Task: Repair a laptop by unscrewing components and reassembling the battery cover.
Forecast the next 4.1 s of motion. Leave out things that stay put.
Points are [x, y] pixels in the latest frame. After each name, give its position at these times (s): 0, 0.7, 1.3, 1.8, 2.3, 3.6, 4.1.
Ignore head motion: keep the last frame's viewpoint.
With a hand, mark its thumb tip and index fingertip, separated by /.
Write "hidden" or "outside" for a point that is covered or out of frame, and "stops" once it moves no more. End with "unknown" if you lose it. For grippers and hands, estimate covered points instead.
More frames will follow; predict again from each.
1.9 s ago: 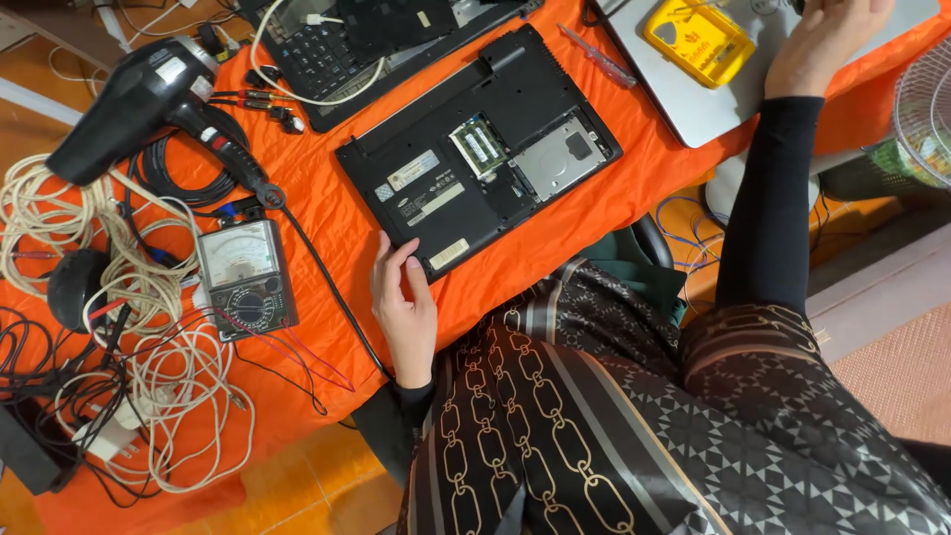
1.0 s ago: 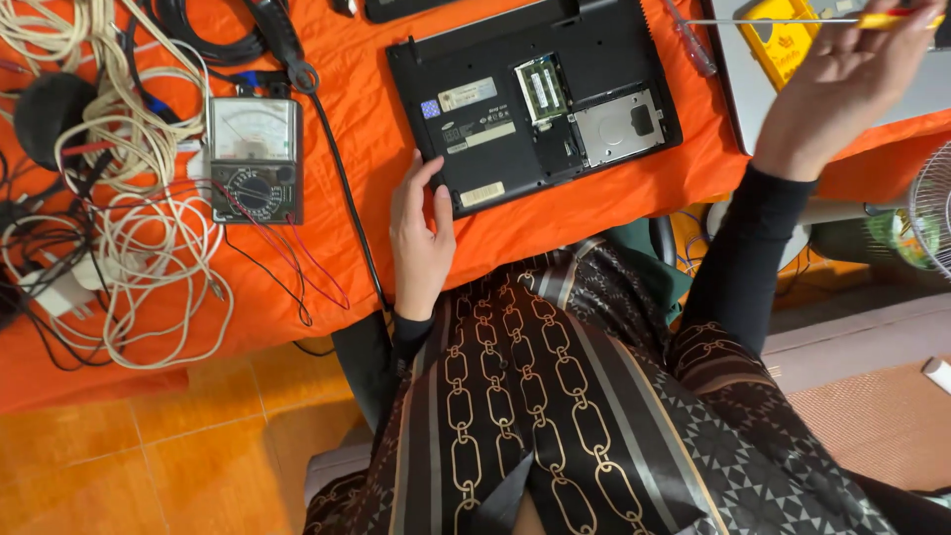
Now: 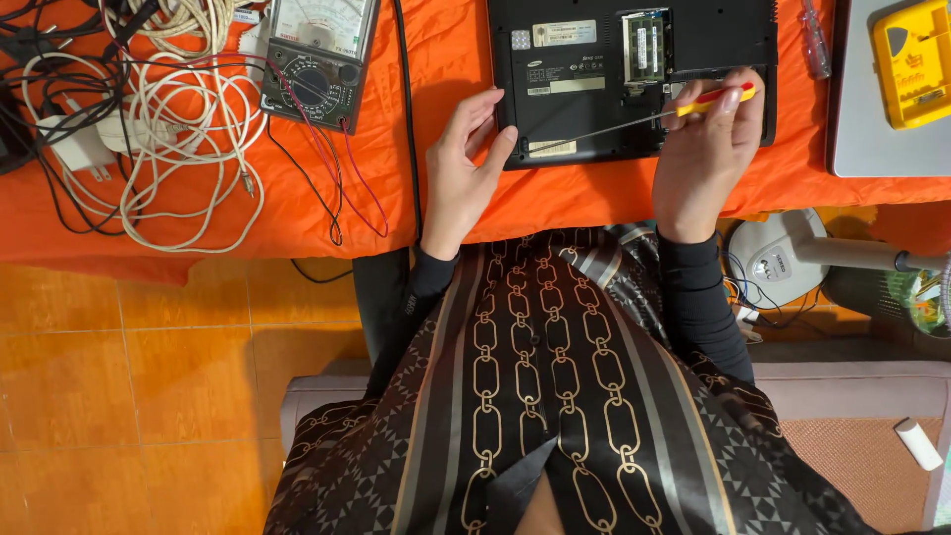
yellow and red screwdriver: [669, 113] [656, 123] [644, 147] [646, 155] [643, 161] [652, 161] [689, 140]
right hand: [736, 94]/[724, 91] [718, 102]/[709, 101] [668, 143]/[677, 131] [655, 159]/[667, 143] [639, 167]/[653, 151] [666, 177]/[674, 157] [722, 144]/[727, 133]

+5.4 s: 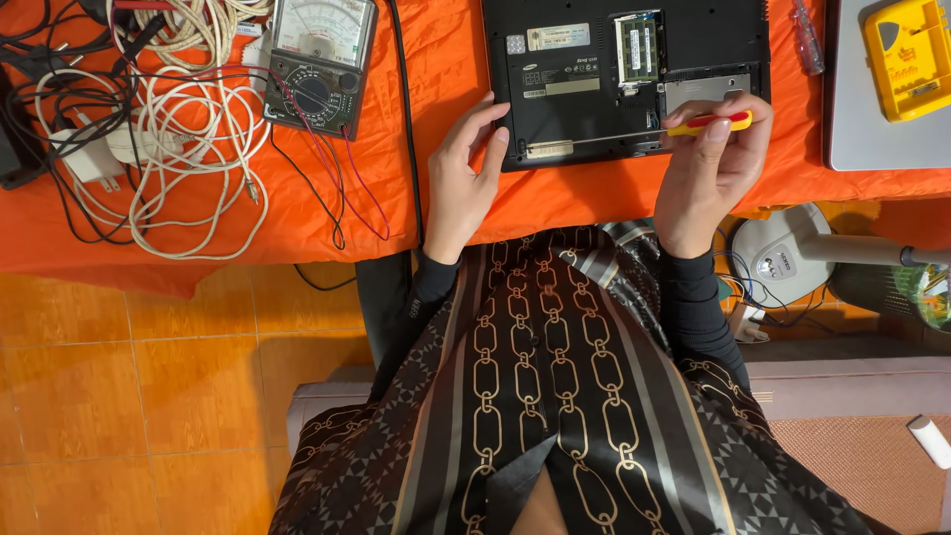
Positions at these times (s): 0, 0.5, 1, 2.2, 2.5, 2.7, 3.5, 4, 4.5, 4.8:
yellow and red screwdriver: [666, 132] [672, 130] [674, 133] [677, 132] [676, 133] [674, 134] [662, 141] [657, 148] [593, 159] [591, 157]
right hand: [722, 120]/[718, 120] [733, 120]/[728, 119] [739, 121]/[733, 120] [734, 119]/[729, 117] [730, 122]/[727, 119] [731, 122]/[728, 120] [722, 128]/[717, 126] [697, 143]/[700, 136] [594, 156]/[602, 129] [580, 161]/[584, 130]

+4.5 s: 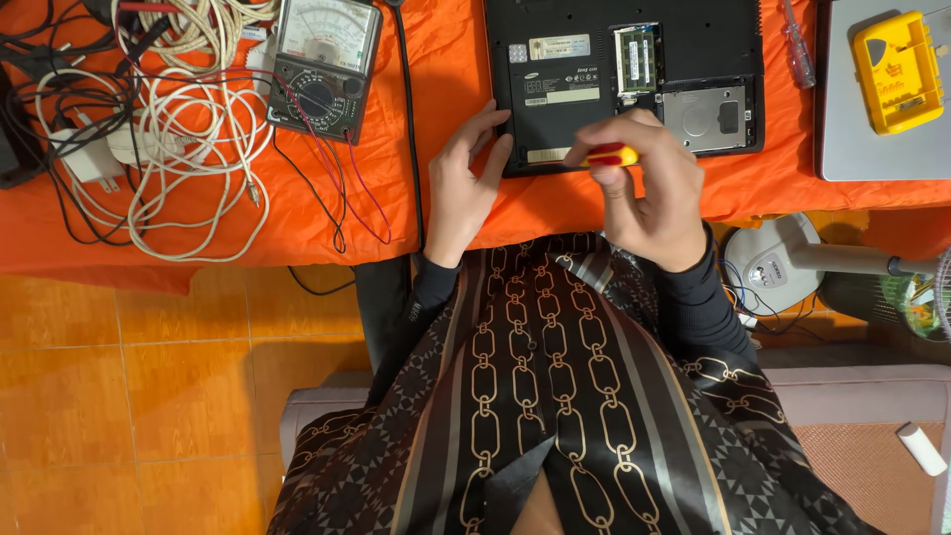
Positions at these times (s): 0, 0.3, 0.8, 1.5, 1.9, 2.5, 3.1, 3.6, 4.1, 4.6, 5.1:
yellow and red screwdriver: [594, 159] [593, 157] [589, 164] [588, 168] [587, 167] [588, 164] [566, 137] [575, 120] [573, 131] [573, 133] [582, 130]
right hand: [596, 156]/[604, 129] [582, 161]/[586, 130] [579, 170]/[581, 141] [573, 182]/[583, 149] [574, 180]/[584, 148] [578, 177]/[587, 144] [568, 147]/[564, 114] [570, 124]/[569, 87] [571, 136]/[559, 108] [575, 134]/[562, 105] [558, 145]/[568, 102]

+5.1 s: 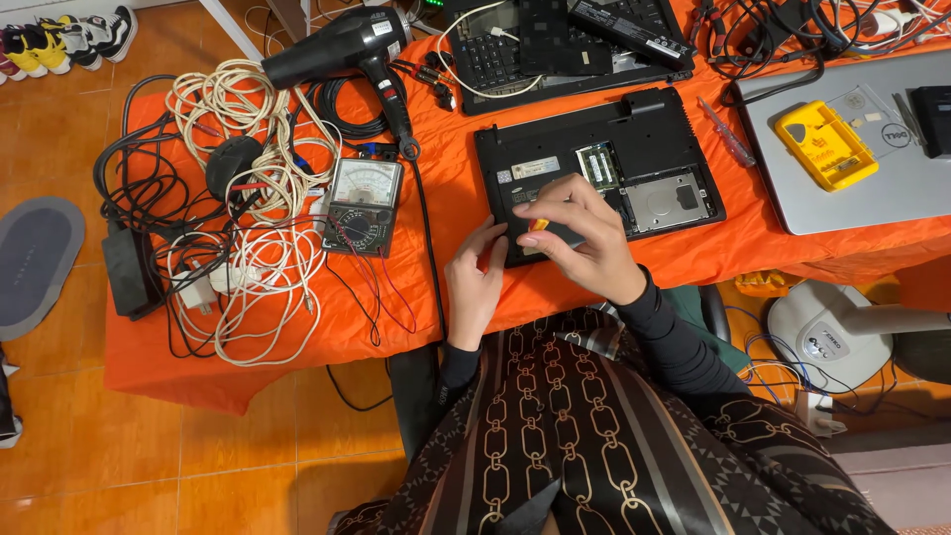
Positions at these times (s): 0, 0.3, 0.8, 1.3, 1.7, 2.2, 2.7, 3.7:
right hand: [523, 240]/[521, 211] [532, 227]/[523, 204] [530, 227]/[521, 209] [524, 238]/[522, 214] [529, 230]/[524, 202] [534, 222]/[524, 195] [533, 221]/[523, 200] [519, 233]/[517, 207]

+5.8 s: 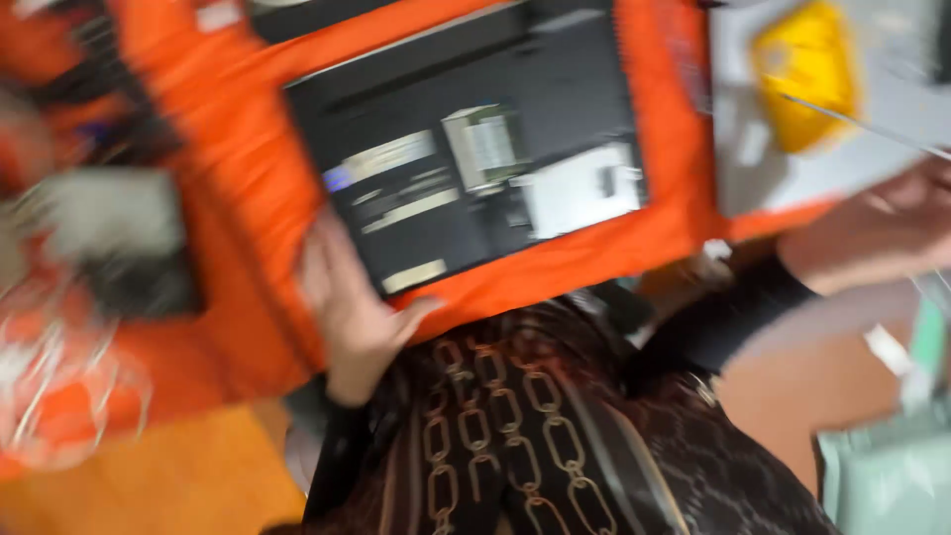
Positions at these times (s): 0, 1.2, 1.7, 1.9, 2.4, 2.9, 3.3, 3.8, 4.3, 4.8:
yellow and red screwdriver: [892, 137] [799, 78] [805, 74] [808, 72] [816, 66] [847, 47] outside outside [497, 7] [407, 91]
left hand: [445, 298]/[324, 221] [415, 295]/[325, 257] [416, 297]/[330, 258] [417, 296]/[328, 257] [425, 290]/[337, 246] [426, 295]/[329, 257] [432, 265]/[362, 264] [432, 263]/[368, 249] [437, 269]/[371, 236] [436, 267]/[367, 233]
right hand: [945, 166]/[930, 180] outside unknown

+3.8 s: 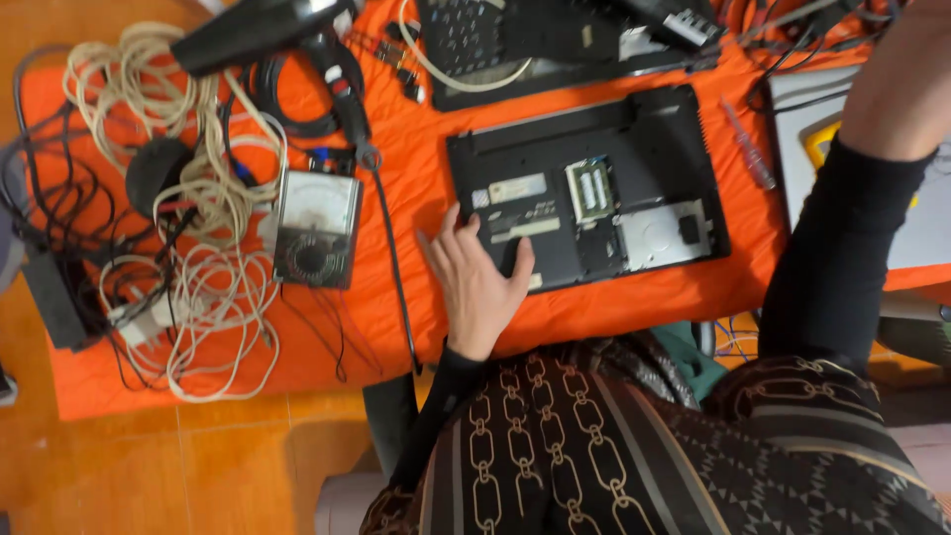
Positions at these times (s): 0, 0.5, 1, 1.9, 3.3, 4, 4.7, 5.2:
yellow and red screwdriver: [810, 9] [618, 52] [553, 88] [545, 96] [458, 116] [435, 134] [436, 163] [447, 182]
left hand: [525, 242]/[474, 221] [528, 250]/[478, 212] [528, 247]/[476, 208] [529, 245]/[476, 204] [531, 241]/[480, 200] [532, 234]/[480, 190] [529, 259]/[478, 214] [524, 264]/[476, 221]
right hand: [945, 40]/[916, 30] outside/[735, 9] [586, 46]/[585, 46] [572, 61]/[578, 50] [465, 109]/[455, 104] [438, 148]/[430, 127] [441, 150]/[404, 132] [450, 162]/[425, 147]

